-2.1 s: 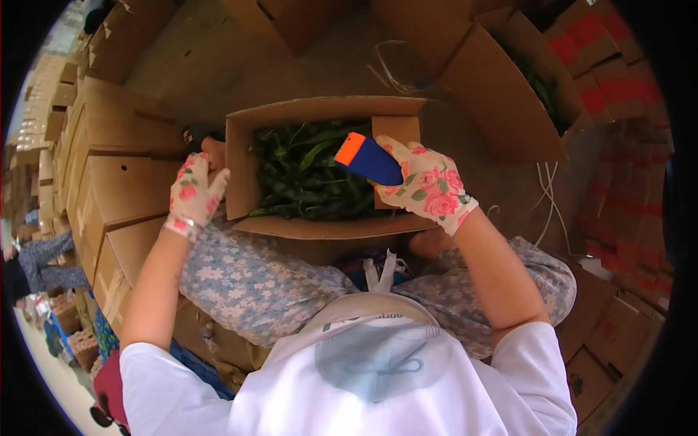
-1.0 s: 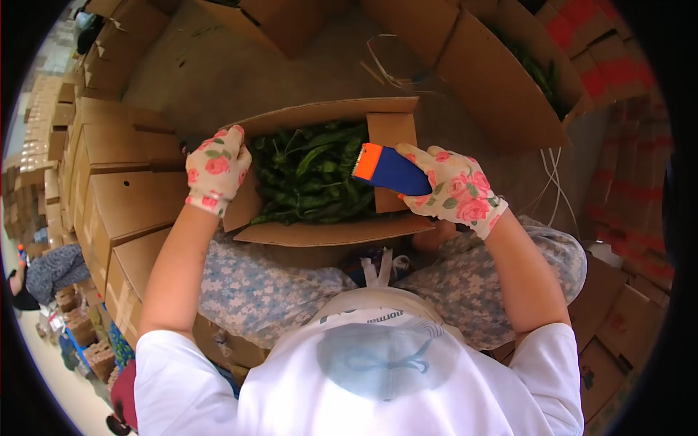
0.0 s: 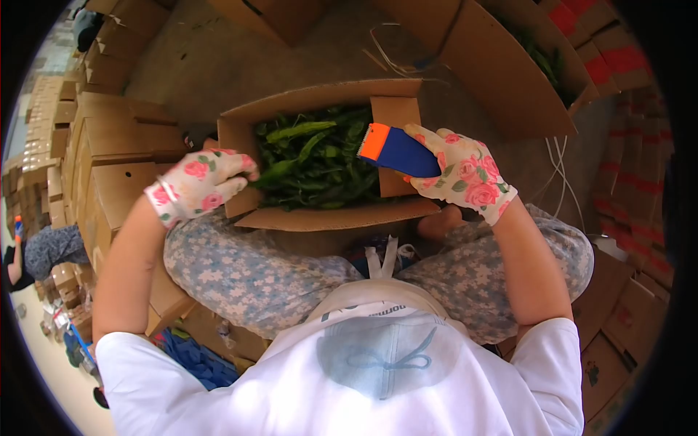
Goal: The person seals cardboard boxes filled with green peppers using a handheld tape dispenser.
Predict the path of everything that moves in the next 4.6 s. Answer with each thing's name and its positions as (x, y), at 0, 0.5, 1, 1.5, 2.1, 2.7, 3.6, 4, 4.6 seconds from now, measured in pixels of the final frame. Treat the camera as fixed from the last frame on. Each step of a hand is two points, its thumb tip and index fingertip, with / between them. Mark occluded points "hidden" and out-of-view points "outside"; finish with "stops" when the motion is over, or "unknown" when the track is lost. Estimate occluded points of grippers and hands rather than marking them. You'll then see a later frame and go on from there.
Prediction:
blue and orange tape dispenser: (398, 150) (380, 152) (332, 16) (357, 134) (352, 105) (357, 92) (300, 100) (322, 125) (358, 128)
cardboard box of green peppers: (325, 158) (332, 159) (333, 143) (334, 153) (322, 161) (338, 148) (318, 140) (310, 145) (295, 146)
left hand: (236, 187)/(242, 179) (310, 194)/(294, 181) (286, 154)/(263, 141) (287, 151)/(268, 135) (339, 167)/(314, 147) (337, 199)/(329, 148) (336, 183)/(315, 133) (333, 185)/(313, 134) (301, 115)/(330, 127)
right hand: (418, 179)/(412, 131) (405, 173)/(395, 134) (347, 34)/outside (386, 161)/(363, 109) (349, 111)/(356, 74) (366, 116)/(371, 72) (323, 112)/(305, 80) (357, 143)/(317, 108) (385, 151)/(353, 112)

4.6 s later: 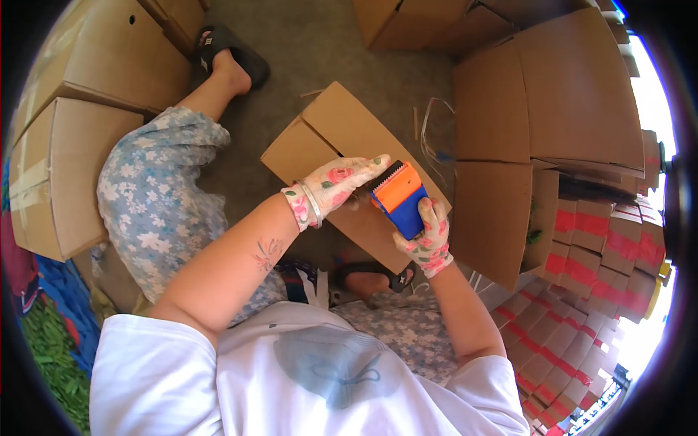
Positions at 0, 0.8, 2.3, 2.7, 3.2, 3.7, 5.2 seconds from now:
blue and orange tape dispenser: (401, 199) (367, 168) (420, 206) (448, 266) (439, 231) (519, 193) (462, 300)
cardboard box of green peppers: (351, 174) (351, 174) (386, 195) (395, 195) (345, 164) (422, 199) (416, 234)
left hand: (384, 159)/(385, 181) (259, 61)/(253, 71) (441, 171)/(417, 167) (410, 183)/(423, 162) (301, 99)/(290, 112) (409, 176)/(392, 151) (377, 158)/(368, 156)
right hand: (398, 227)/(422, 196) (383, 211)/(379, 164) (422, 237)/(423, 204) (451, 287)/(454, 266) (438, 248)/(436, 224) (516, 208)/(529, 188) (461, 322)/(472, 300)

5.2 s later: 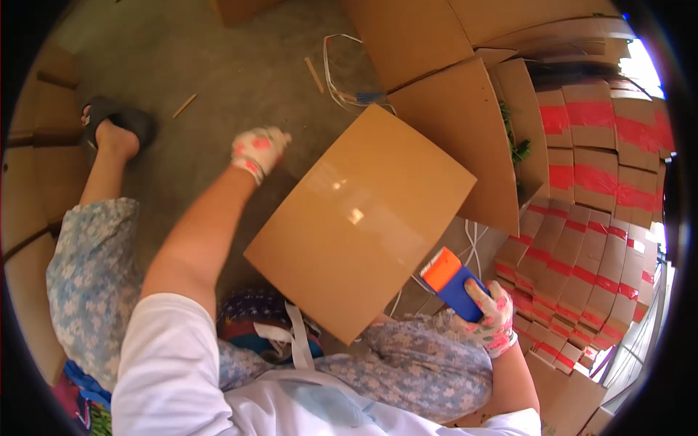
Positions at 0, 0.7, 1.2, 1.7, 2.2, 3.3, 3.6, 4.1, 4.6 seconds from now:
blue and orange tape dispenser: (455, 284) (322, 138) (415, 246) (332, 187) (328, 199) (441, 190) (466, 168) hidden hidden
cardboard box of green peppers: (360, 218) (314, 168) (304, 146) (241, 102) (275, 115) (318, 160) (301, 143) hidden hidden
left hand: (284, 140)/(276, 141) (350, 251)/(323, 208) (333, 232)/(289, 160) (170, 70)/(165, 70) (228, 114)/(209, 94) (195, 151)/(193, 156) (109, 166)/(135, 164) unknown
right hand: (463, 311)/(467, 285) (333, 175)/(332, 120) (423, 287)/(430, 235) (344, 220)/(340, 183) (311, 179)/(321, 166) (470, 198)/(447, 181) (497, 180)/(475, 154) unknown

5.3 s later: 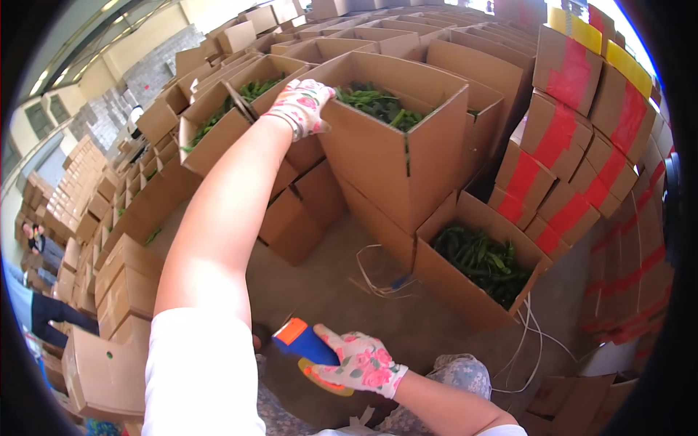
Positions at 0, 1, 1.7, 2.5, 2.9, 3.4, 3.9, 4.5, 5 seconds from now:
blue and orange tape dispenser: (310, 351) (304, 413) (395, 374) (354, 371) (353, 368) (357, 387) (345, 357) (342, 355) (330, 303)
cardboard box of green peppers: (390, 142) (309, 335) (317, 376) (325, 377) (321, 372) (329, 366) (329, 367) (336, 356) (327, 351)
left hand: (326, 126)/(331, 95) (310, 394)/(308, 392) (311, 406)/(308, 395) (292, 388)/(282, 383) (307, 396)/(298, 384) (286, 354)/(273, 347) (297, 348)/(284, 334) (329, 372)/(325, 339) (332, 386)/(328, 345)
right hand: (315, 368)/(319, 326) (326, 422)/(306, 401) (404, 393)/(405, 357) (369, 384)/(361, 362) (372, 378)/(355, 353) (358, 385)/(363, 364) (341, 356)/(351, 334) (350, 369)/(354, 344) (340, 291)/(337, 292)

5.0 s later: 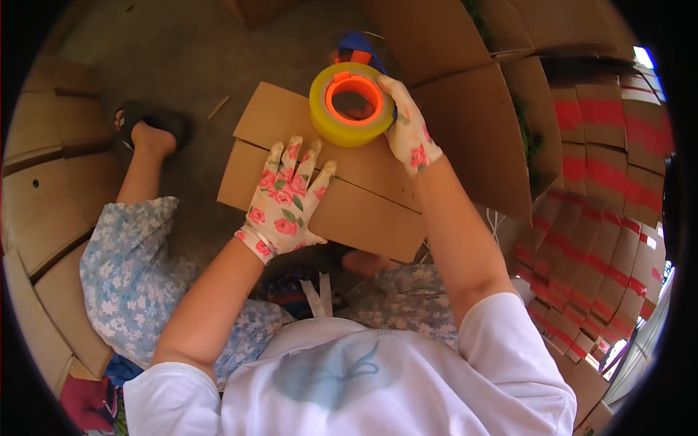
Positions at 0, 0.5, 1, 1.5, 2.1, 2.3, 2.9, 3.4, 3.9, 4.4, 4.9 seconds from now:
blue and orange tape dispenser: (351, 89) (345, 181) (367, 190) (361, 190) (298, 174) (298, 175) (323, 175) (444, 257) (423, 221) (460, 179) (556, 238)
cardboard box of green peppers: (325, 172) (322, 175) (315, 180) (315, 180) (315, 180) (330, 170) (381, 218) (348, 219) (350, 203) (371, 179) (398, 188)
left hand: (322, 234)/(331, 164) (327, 229)/(327, 158) (307, 163)/(330, 179) (321, 162)/(326, 162) (223, 113)/(217, 117) (265, 136)/(262, 134) (384, 118)/(367, 103) (384, 166)/(360, 145) (237, 146)/(224, 106) (235, 175)/(235, 172) (414, 175)/(382, 141)
right hand: (387, 76)/(363, 75) (373, 218)/(363, 164) (379, 219)/(375, 187) (374, 224)/(370, 192) (328, 211)/(306, 162) (325, 213)/(306, 165) (342, 208)/(321, 168) (458, 288)/(450, 257) (435, 243)/(428, 217) (461, 187)/(469, 162) (546, 261)/(574, 238)

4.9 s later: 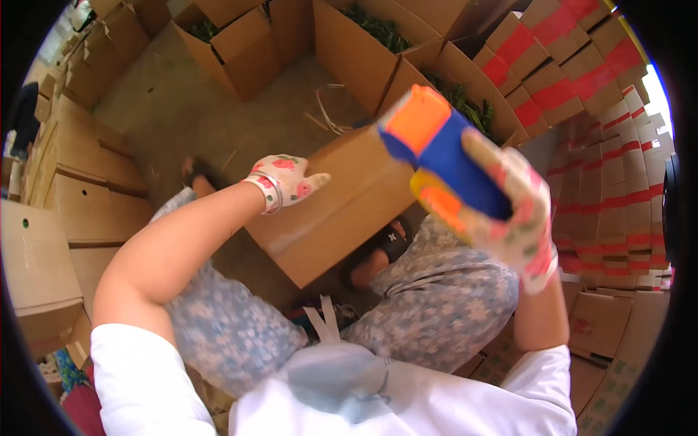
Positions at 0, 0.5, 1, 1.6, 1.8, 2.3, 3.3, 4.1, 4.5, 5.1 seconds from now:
blue and orange tape dispenser: (445, 158) (362, 272) (404, 278) (321, 151) (311, 142) (364, 236) (416, 184) (445, 200) (450, 148) hidden
cardboard box of green peppers: (333, 205) (341, 217) (341, 217) (324, 191) (317, 177) (292, 136) (311, 166) (345, 185) (256, 245) hidden
left hand: (324, 181)/(300, 165) (350, 214)/(354, 228) (309, 145)/(301, 148) (288, 160)/(279, 146) (325, 225)/(304, 176) (262, 109)/(255, 103) (291, 228)/(291, 189) (253, 152)/(256, 166) (130, 319)/(119, 286) unknown
right hand: (461, 198)/(469, 143) (379, 307)/(373, 274) (405, 317)/(412, 273) (325, 175)/(336, 153) (305, 158)/(322, 146) (361, 266)/(367, 232) (441, 181)/(423, 175) (465, 201)/(451, 193) (480, 176)/(475, 148) unknown

